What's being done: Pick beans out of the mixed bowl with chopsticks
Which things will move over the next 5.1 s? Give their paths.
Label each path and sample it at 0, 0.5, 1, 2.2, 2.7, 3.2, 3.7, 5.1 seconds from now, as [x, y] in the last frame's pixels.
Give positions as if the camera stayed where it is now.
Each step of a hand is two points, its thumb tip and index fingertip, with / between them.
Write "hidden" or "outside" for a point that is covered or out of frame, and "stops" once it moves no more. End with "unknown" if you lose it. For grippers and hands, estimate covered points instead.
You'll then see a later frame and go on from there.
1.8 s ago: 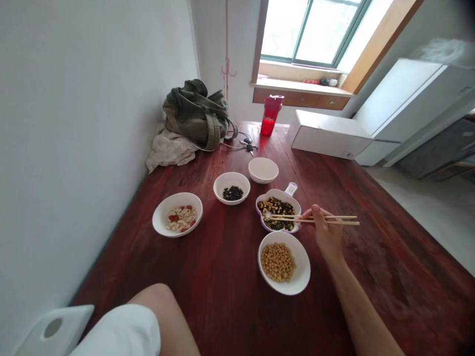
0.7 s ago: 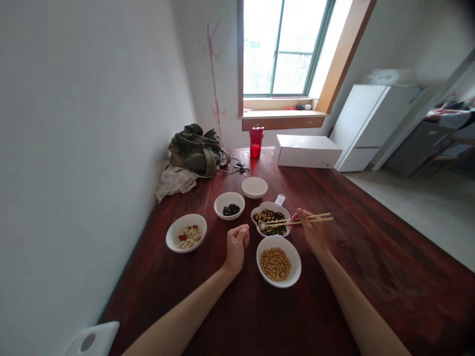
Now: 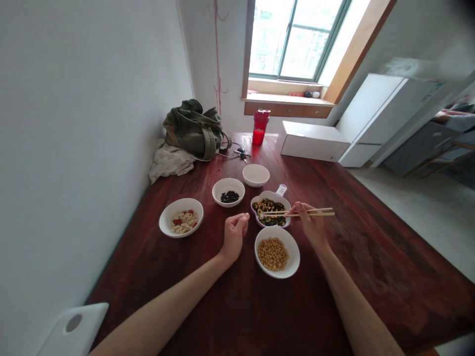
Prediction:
pair of wooden chopsticks: [298, 213] [305, 213] [300, 215] [308, 216] [299, 215] [298, 215] [298, 216] [302, 216]
right hand: [297, 204]/[291, 214] [308, 201]/[301, 212] [300, 204]/[294, 214] [311, 201]/[304, 214] [300, 204]/[294, 215] [299, 204]/[292, 216] [299, 204]/[291, 215] [304, 203]/[295, 216]

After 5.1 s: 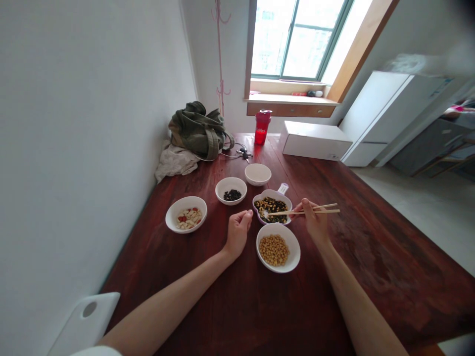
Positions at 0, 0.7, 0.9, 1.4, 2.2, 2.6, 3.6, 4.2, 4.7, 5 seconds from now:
pair of wooden chopsticks: [303, 212] [303, 215] [303, 216] [319, 213] [307, 206] [303, 208] [303, 210] [297, 210] [304, 211] [304, 212]
right hand: [305, 199]/[296, 212] [300, 205]/[294, 217] [302, 203]/[295, 219] [317, 199]/[312, 219] [304, 202]/[296, 207] [301, 203]/[294, 211] [304, 202]/[299, 211] [294, 203]/[292, 213] [297, 201]/[295, 213] [299, 205]/[300, 212]

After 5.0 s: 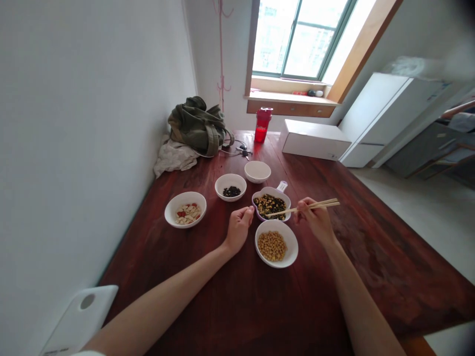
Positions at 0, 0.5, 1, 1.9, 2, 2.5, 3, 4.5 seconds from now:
left hand: [254, 206]/[249, 222] [254, 206]/[249, 222] [254, 206]/[249, 222] [254, 206]/[249, 222] [254, 206]/[248, 221] [254, 206]/[248, 221] [255, 206]/[249, 221] [255, 206]/[255, 211]
right hand: [299, 203]/[299, 210] [306, 201]/[300, 205] [302, 204]/[295, 211] [295, 198]/[293, 208] [301, 198]/[296, 207] [297, 200]/[293, 210] [292, 204]/[289, 207] [298, 201]/[292, 216]

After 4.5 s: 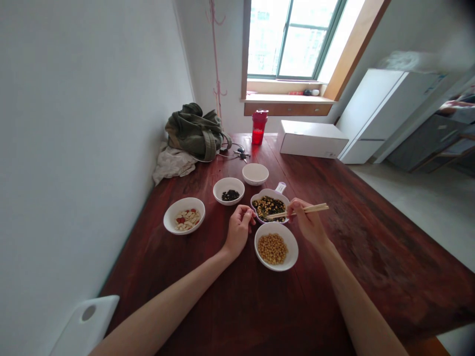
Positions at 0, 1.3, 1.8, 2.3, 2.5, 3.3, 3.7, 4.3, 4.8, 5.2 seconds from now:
pair of wooden chopsticks: [297, 212] [298, 210] [308, 206] [305, 206] [302, 207] stops
left hand: [253, 210]/[253, 215] [255, 211]/[254, 215] [254, 210]/[254, 215] [255, 212]/[255, 218] [260, 221]/[251, 231] [263, 228]/[251, 234] [263, 231]/[249, 237] stops
right hand: [295, 202]/[290, 217] [295, 200]/[292, 212] [307, 195]/[301, 208] [305, 194]/[301, 207] [301, 196]/[297, 207] stops

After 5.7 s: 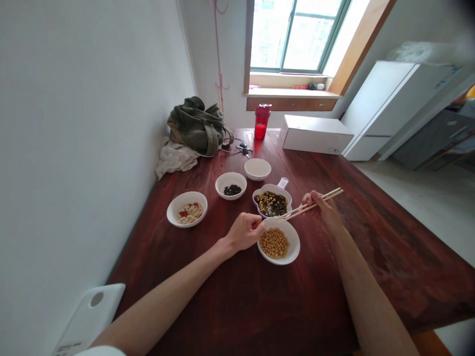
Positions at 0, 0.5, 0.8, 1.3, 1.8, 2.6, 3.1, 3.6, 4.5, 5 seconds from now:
pair of wooden chopsticks: [312, 205] [305, 203] [304, 203] [303, 202] [308, 201] [303, 202] [303, 202] [307, 205] [304, 202] [306, 201]
right hand: [311, 191]/[309, 203] [302, 192]/[298, 202] [301, 193]/[297, 203] [301, 193]/[297, 203] [308, 190]/[303, 199] [301, 192]/[296, 202] [301, 192]/[296, 202] [310, 191]/[306, 203] [302, 192]/[297, 202] [307, 190]/[302, 199]

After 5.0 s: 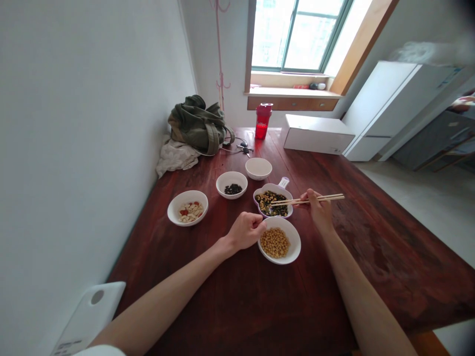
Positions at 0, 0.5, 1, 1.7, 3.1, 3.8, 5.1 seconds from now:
right hand: [309, 190]/[302, 199] [303, 193]/[297, 203] [303, 192]/[298, 202] [297, 194]/[292, 205] stops

